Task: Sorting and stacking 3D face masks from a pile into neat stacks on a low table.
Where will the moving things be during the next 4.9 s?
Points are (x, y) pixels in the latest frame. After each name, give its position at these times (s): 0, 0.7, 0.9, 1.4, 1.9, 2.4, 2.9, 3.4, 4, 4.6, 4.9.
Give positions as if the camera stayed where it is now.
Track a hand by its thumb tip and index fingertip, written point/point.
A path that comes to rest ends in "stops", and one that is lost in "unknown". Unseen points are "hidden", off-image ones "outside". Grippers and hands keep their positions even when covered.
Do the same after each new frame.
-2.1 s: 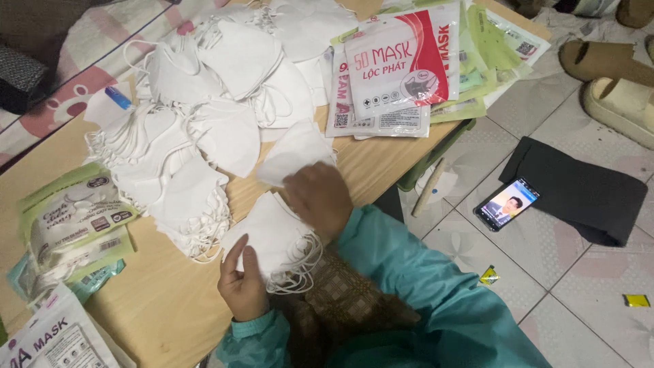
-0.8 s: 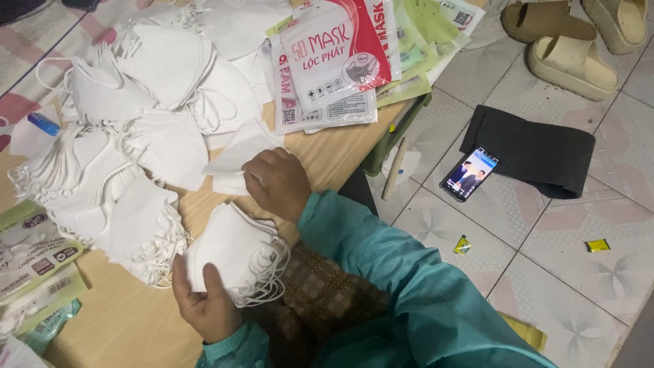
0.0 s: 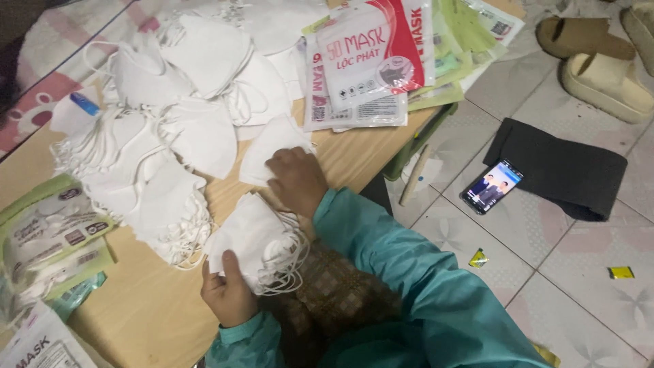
white face mask: (272, 149) (255, 192) (245, 230) hidden hidden hidden hidden hidden hidden hidden hidden
white face mask: hidden (281, 151) (281, 151) (275, 154) (253, 164) (244, 234) hidden hidden hidden hidden hidden
white face mask: hidden hidden hidden hidden hidden (281, 154) (272, 152) (273, 159) (250, 183) hidden hidden
right hand: (272, 181)/(267, 163) (263, 218)/(261, 209) (254, 256)/(257, 256) (282, 179)/(280, 167) (273, 181)/(269, 169) (250, 252)/(253, 243) (275, 176)/(273, 171) (285, 171)/(278, 166) (269, 203)/(261, 190) (274, 190)/(269, 172) (283, 175)/(282, 173)

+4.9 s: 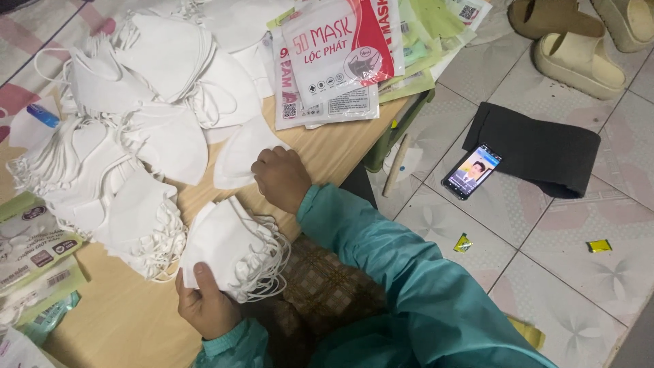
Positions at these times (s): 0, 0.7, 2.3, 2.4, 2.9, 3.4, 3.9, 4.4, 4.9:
stack of white face masks: (231, 251) (238, 265) (153, 293) (174, 281) (222, 251) (224, 251) (218, 257) (224, 256) (229, 258)
small bunch of white face masks: hidden hidden (229, 189) (232, 168) (229, 158) (236, 160) stops
white face mask: (243, 155) (185, 235) hidden hidden hidden hidden hidden hidden hidden
white face mask: hidden hidden hidden hidden hidden (220, 172) (213, 256) hidden hidden
left hand: (198, 270)/(193, 258) (206, 270)/(207, 256) (155, 304)/(133, 310) (145, 313)/(150, 291) (206, 268)/(171, 263) (201, 271)/(202, 256) (197, 276)/(203, 260) (199, 273)/(205, 259) (190, 277)/(203, 264)
right hand: (258, 175)/(258, 172) (243, 229)/(235, 225) (251, 232)/(229, 216) (254, 212)/(228, 194) (248, 176)/(245, 153) (251, 186)/(245, 179) (238, 269)/(233, 257) (238, 260)/(230, 215) (250, 245)/(247, 234)

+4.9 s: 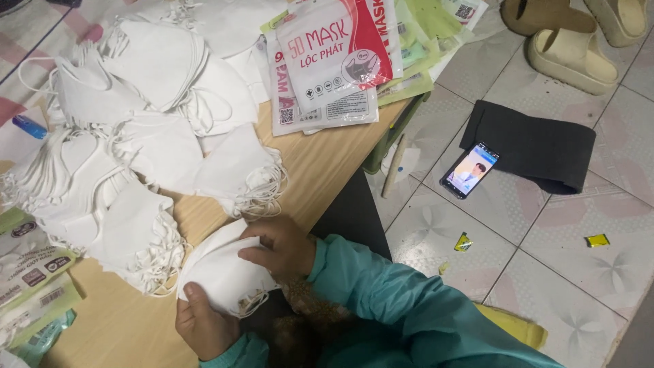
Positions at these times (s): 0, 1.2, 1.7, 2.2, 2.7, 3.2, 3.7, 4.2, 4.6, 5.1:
stack of white face masks: (225, 270) (234, 270) (229, 269) (228, 266) (212, 264) (223, 268) (229, 269) (212, 267) (230, 266) (232, 267)
white face mask: hidden hidden hidden (224, 173) (213, 258) hidden hidden hidden hidden hidden
white face mask: hidden hidden hidden hidden hidden (224, 171) (211, 195) (216, 269) hidden hidden
left hand: (186, 291)/(199, 276) (182, 310)/(196, 274) (213, 285)/(209, 272) (209, 280)/(208, 269) (198, 282)/(201, 268) (207, 287)/(159, 280) (208, 281)/(206, 267) (194, 290)/(200, 267) (207, 282)/(201, 270) (208, 285)/(181, 272)
right hand: (247, 256)/(243, 244) (253, 240)/(237, 225) (231, 195)/(223, 179) (242, 180)/(231, 173) (227, 285)/(223, 277) (241, 181)/(237, 177) (239, 193)/(224, 184) (231, 276)/(228, 268) (232, 195)/(223, 179) (249, 186)/(237, 177)

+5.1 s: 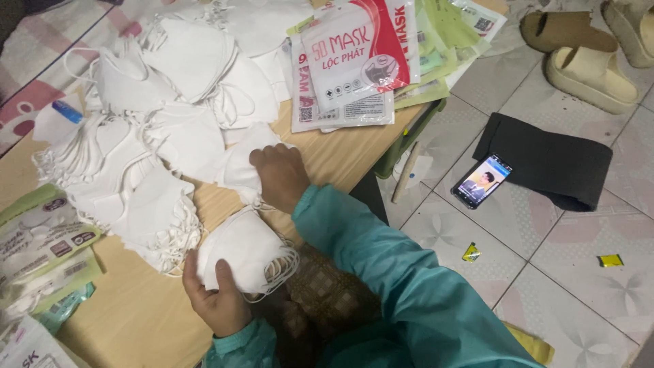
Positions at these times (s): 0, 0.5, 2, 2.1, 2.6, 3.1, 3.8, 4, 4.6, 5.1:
stack of white face masks: (245, 251) (231, 255) (248, 254) (248, 254) (248, 253) (249, 254) (232, 253) (232, 259) (251, 261) (248, 262)
white face mask: (245, 164) (230, 256) hidden hidden hidden hidden hidden hidden hidden hidden
white face mask: hidden hidden hidden hidden (249, 167) (246, 167) (231, 252) hidden hidden hidden
left hand: (222, 266)/(198, 251) (195, 279)/(210, 254) (222, 265)/(218, 254) (222, 264)/(219, 254) (223, 263)/(219, 254) (223, 263)/(219, 254) (200, 278)/(213, 260) (221, 268)/(215, 259) (226, 271)/(220, 262) (225, 271)/(221, 259)
right hand: (266, 176)/(256, 166) (247, 254)/(238, 250) (259, 190)/(257, 178) (264, 185)/(261, 179) (268, 195)/(258, 179) (272, 191)/(262, 182) (250, 260)/(239, 251) (248, 256)/(242, 253) (272, 208)/(264, 191) (278, 207)/(275, 198)

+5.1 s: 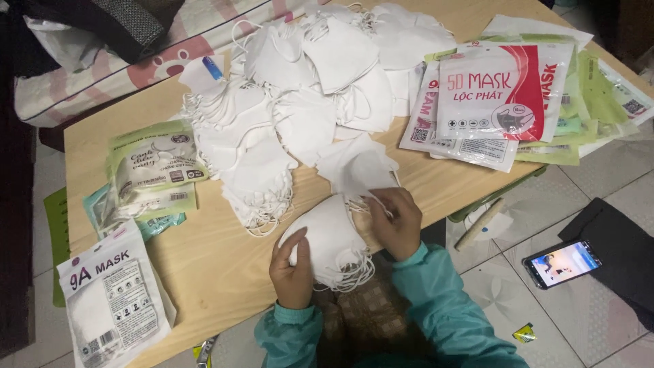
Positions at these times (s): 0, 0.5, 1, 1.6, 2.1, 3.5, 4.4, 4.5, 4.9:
stack of white face masks: (327, 243) (320, 244) (329, 244) (321, 243) (321, 232) (323, 231) stops
white face mask: (360, 174) (327, 230) hidden hidden hidden hidden hidden hidden hidden
white face mask: hidden (363, 177) (363, 174) (324, 223) hidden hidden hidden hidden hidden
left hand: (306, 242)/(305, 231) (304, 246)/(305, 234) (295, 246)/(302, 240) (299, 245)/(302, 237) (293, 241)/(285, 231) (296, 237)/(286, 224) (297, 238)/(293, 224) (296, 236)/(289, 223) (296, 234)/(289, 220)
right hand: (370, 204)/(371, 195) (328, 266)/(329, 250) (364, 209)/(361, 193) (332, 256)/(329, 245) (354, 192)/(353, 179) (364, 183)/(362, 171) (344, 217)/(342, 209) (346, 192)/(344, 177) (360, 171)/(356, 166)

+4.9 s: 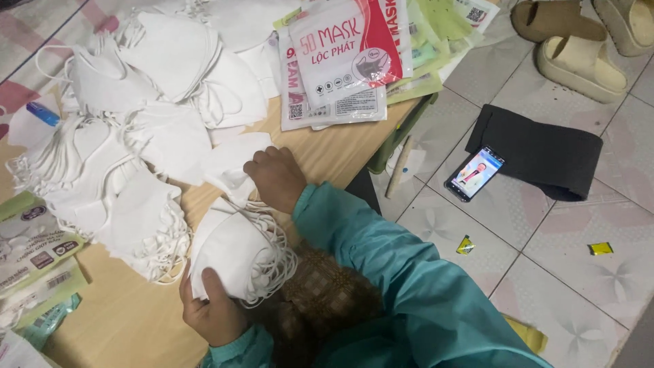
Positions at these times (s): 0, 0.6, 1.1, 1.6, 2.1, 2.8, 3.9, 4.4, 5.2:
stack of white face masks: (239, 252) (234, 272) (237, 255) (238, 256) (221, 265) (241, 255) (228, 276) (236, 257) (238, 258)
white face mask: (235, 166) (207, 242) hidden hidden hidden hidden hidden hidden hidden
white face mask: hidden hidden hidden (241, 174) (212, 248) hidden hidden hidden hidden
white face mask: hidden hidden hidden hidden hidden (242, 168) (204, 269) hidden hidden
white face mask: hidden hidden hidden hidden hidden hidden (251, 169) (251, 169) (228, 187)
left hand: (207, 275)/(195, 261) (191, 289)/(209, 272) (203, 278)/(196, 267) (207, 277)/(185, 268) (188, 289)/(187, 265) (208, 276)/(197, 262) (204, 289)/(198, 268) (206, 279)/(202, 266) (209, 278)/(195, 263)
right hand: (259, 177)/(251, 173) (241, 243)/(234, 242) (257, 191)/(247, 177) (265, 190)/(258, 175) (243, 265)/(224, 263) (258, 186)/(253, 182) (233, 261)/(221, 258) (253, 200)/(243, 194) (259, 189)/(257, 186)

